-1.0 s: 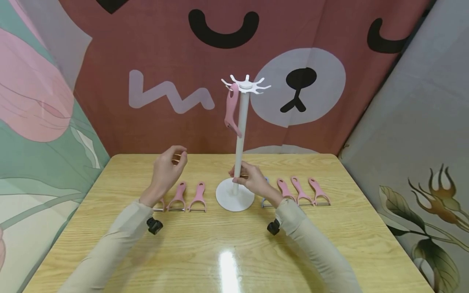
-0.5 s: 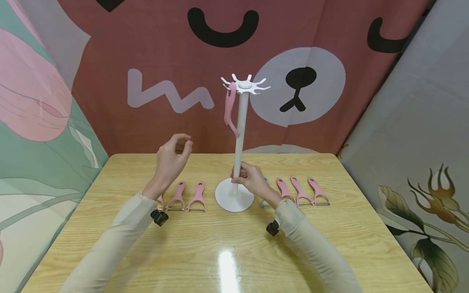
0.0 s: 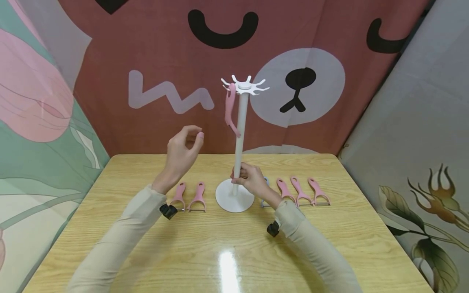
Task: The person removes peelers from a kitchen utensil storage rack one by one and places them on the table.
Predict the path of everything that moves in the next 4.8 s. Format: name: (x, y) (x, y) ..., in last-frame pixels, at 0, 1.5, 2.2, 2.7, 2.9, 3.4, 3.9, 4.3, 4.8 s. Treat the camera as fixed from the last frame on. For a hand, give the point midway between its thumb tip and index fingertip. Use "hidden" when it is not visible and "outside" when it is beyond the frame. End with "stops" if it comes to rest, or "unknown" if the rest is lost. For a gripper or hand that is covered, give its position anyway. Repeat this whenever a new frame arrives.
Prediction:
pink peeler: (229, 111) (229, 111) (228, 110) (227, 108) (227, 107) (226, 105) (224, 105) (221, 105) (217, 107)
left hand: (203, 132) (231, 114) (232, 115) (231, 113) (231, 112) (230, 110) (228, 109) (226, 110) (222, 111)

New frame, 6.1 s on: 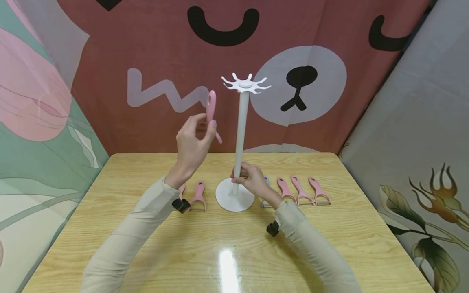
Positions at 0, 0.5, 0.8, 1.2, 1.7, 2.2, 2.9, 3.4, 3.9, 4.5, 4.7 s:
pink peeler: (210, 117) (205, 120) (202, 123) (200, 125) (198, 128) (195, 130) (187, 137) (182, 140) (177, 143) (170, 150) (167, 152)
left hand: (215, 121) (210, 123) (206, 126) (204, 128) (202, 130) (199, 133) (191, 138) (185, 142) (180, 145) (173, 151) (170, 152)

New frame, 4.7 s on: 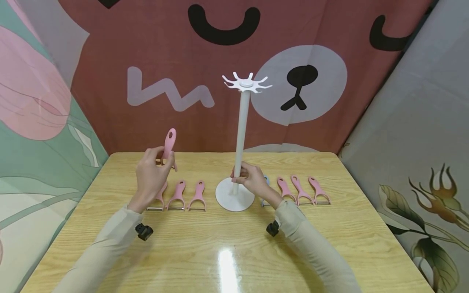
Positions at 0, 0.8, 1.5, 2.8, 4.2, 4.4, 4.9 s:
pink peeler: (167, 151) (158, 159) (154, 165) (144, 181) (138, 190) stops
left hand: (171, 152) (162, 160) (156, 165) (147, 184) (141, 192) (142, 193) (141, 197)

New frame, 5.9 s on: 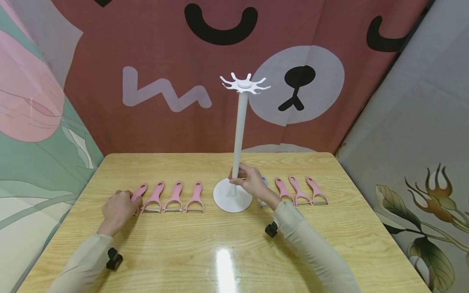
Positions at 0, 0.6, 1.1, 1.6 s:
left hand: (137, 202) (137, 199) (140, 191) unknown

